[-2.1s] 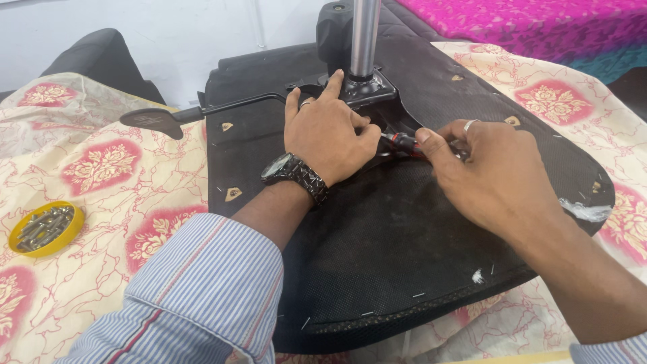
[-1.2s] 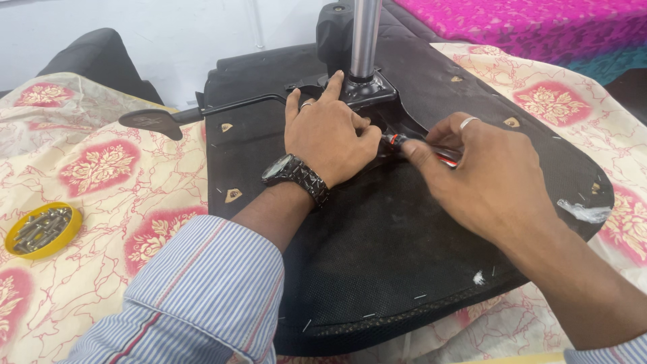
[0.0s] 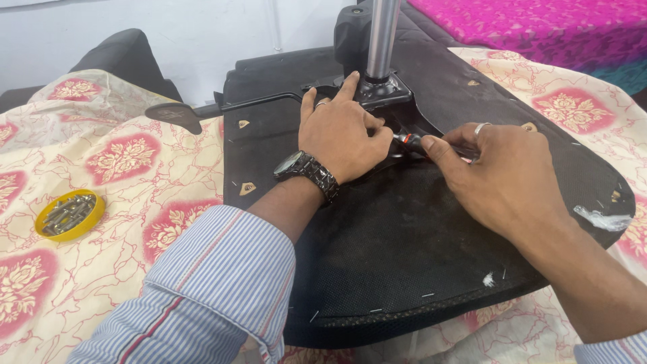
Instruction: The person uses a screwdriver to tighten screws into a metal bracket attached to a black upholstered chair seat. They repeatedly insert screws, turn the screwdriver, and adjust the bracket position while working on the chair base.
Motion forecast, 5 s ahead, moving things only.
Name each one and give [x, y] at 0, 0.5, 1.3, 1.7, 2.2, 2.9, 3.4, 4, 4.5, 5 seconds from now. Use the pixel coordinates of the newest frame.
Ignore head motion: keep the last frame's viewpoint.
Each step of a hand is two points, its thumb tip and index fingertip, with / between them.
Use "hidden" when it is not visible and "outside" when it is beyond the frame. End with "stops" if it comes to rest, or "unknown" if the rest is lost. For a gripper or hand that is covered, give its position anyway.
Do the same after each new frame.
red and black screwdriver: [414, 144] [468, 144] [556, 132] [500, 133] [378, 156] [290, 151] [335, 144] [337, 140] [337, 139] [142, 137]
left hand: [384, 132]/[380, 125] [362, 108]/[374, 99] [292, 173]/[303, 164] [346, 161]/[345, 157] [366, 133]/[377, 148] [308, 144]/[305, 134] [344, 116]/[347, 121] [345, 120]/[348, 127] [348, 121]/[349, 129] [160, 129]/[166, 123]
right hand: [427, 153]/[452, 146] [490, 138]/[510, 133] [625, 106]/[593, 122] [572, 100]/[552, 118] [406, 155]/[401, 162] [411, 142]/[422, 136] [406, 133]/[433, 100] [404, 133]/[430, 107] [403, 130]/[428, 104] [434, 122]/[440, 113]

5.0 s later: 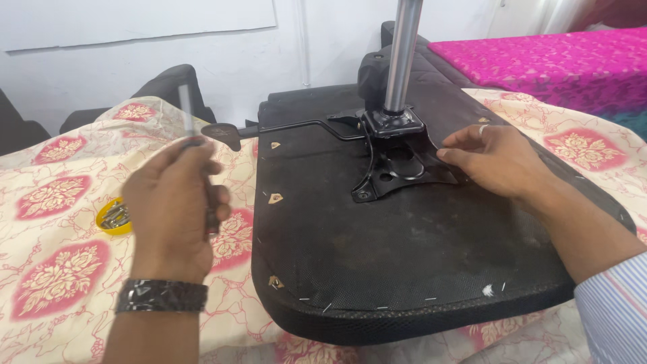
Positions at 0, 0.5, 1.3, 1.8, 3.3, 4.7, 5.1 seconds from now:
red and black screwdriver: [195, 154] [219, 180] [305, 192] [322, 174] [343, 149] stops
left hand: [211, 148]/[214, 144] [236, 183]/[232, 173] [317, 202]/[324, 200] [322, 185]/[323, 165] [331, 163]/[320, 152] [329, 162]/[310, 151] [331, 166]/[310, 156]
right hand: [445, 154]/[451, 146] [438, 161]/[442, 155] [444, 158]/[451, 152] [447, 157]/[455, 150] [376, 148]/[372, 139] stops

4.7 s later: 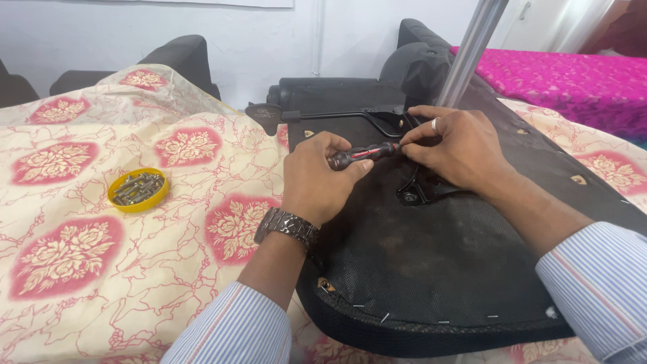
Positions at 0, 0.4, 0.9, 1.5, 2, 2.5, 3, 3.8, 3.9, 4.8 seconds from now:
red and black screwdriver: [380, 151] [381, 152] [383, 151] [388, 152] [387, 154] [384, 157] [383, 158] [362, 162] [338, 168] [177, 195]
left hand: [367, 162]/[345, 148] [368, 166]/[345, 154] [366, 161]/[343, 152] [366, 178]/[346, 152] [370, 178]/[349, 157] [368, 175]/[339, 166] [366, 177]/[340, 169] [343, 163]/[330, 176] [311, 166]/[308, 183] [184, 218]/[154, 205]
right hand: [410, 150]/[407, 142] [410, 151]/[405, 143] [409, 152]/[404, 144] [412, 154]/[407, 146] [412, 156]/[408, 149] [409, 156]/[406, 150] [409, 157]/[406, 150] [402, 160]/[400, 150] stops

